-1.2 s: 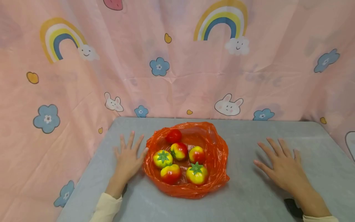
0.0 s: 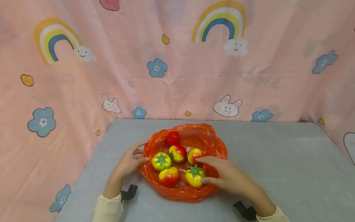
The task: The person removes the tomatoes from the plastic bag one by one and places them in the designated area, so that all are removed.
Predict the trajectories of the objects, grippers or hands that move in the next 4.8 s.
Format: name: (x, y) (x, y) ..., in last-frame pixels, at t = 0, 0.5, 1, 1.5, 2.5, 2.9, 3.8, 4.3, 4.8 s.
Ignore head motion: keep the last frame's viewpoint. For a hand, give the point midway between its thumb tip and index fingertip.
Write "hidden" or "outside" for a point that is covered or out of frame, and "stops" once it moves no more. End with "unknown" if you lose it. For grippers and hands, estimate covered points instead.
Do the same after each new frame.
yellow-red tomato with green stem: (195, 176) (195, 177) (194, 178) (193, 178) (199, 169) (207, 161) (225, 149) (236, 145) (242, 145)
right hand: (202, 171) (200, 177) (198, 177) (196, 178) (203, 168) (211, 161) (229, 149) (240, 144) (245, 145)

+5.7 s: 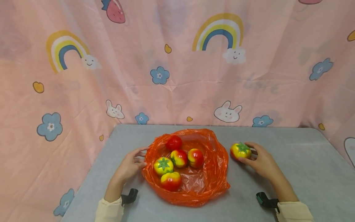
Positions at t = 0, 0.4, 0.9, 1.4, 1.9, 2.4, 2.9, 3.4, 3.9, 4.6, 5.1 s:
yellow-red tomato with green stem: (195, 158) (195, 158) (195, 158) (195, 158) (195, 158) (195, 158) (195, 158) (195, 158) (196, 158) (201, 161) (201, 164)
right hand: (245, 151) (246, 151) (245, 151) (246, 149) (245, 145) (225, 137) (205, 138) (199, 148) (197, 155) (202, 160) (205, 163)

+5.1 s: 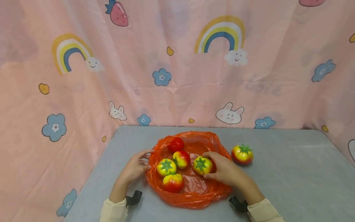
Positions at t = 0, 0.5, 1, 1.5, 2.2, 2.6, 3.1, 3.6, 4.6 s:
yellow-red tomato with green stem: (203, 165) (204, 164) (211, 166) (214, 164) (222, 159) (228, 156) (235, 153) (245, 151) (264, 147)
right hand: (207, 165) (210, 164) (216, 166) (219, 164) (227, 158) (233, 155) (239, 152) (249, 148) (268, 145)

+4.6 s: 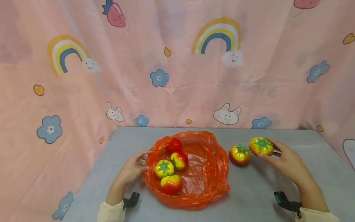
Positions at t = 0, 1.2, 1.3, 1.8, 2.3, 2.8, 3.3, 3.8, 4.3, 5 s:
yellow-red tomato with green stem: (261, 147) (261, 155) stops
right hand: (265, 145) (265, 154) (265, 154) (264, 156) (263, 154) (263, 155) (261, 154) (254, 148) (203, 149) (180, 160)

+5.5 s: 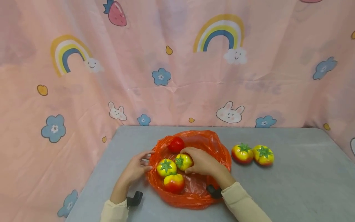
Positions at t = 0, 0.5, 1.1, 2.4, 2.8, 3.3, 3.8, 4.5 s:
yellow-red tomato with green stem: (184, 162) (187, 161) (194, 161) (235, 159) (241, 156) (254, 151) (268, 149) (287, 149)
right hand: (187, 162) (190, 161) (197, 161) (238, 158) (244, 154) (257, 150) (272, 147) (292, 146)

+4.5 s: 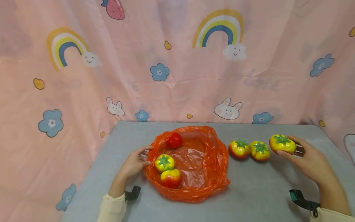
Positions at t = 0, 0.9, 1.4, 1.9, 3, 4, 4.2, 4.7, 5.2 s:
yellow-red tomato with green stem: (282, 145) (281, 149) (281, 152) stops

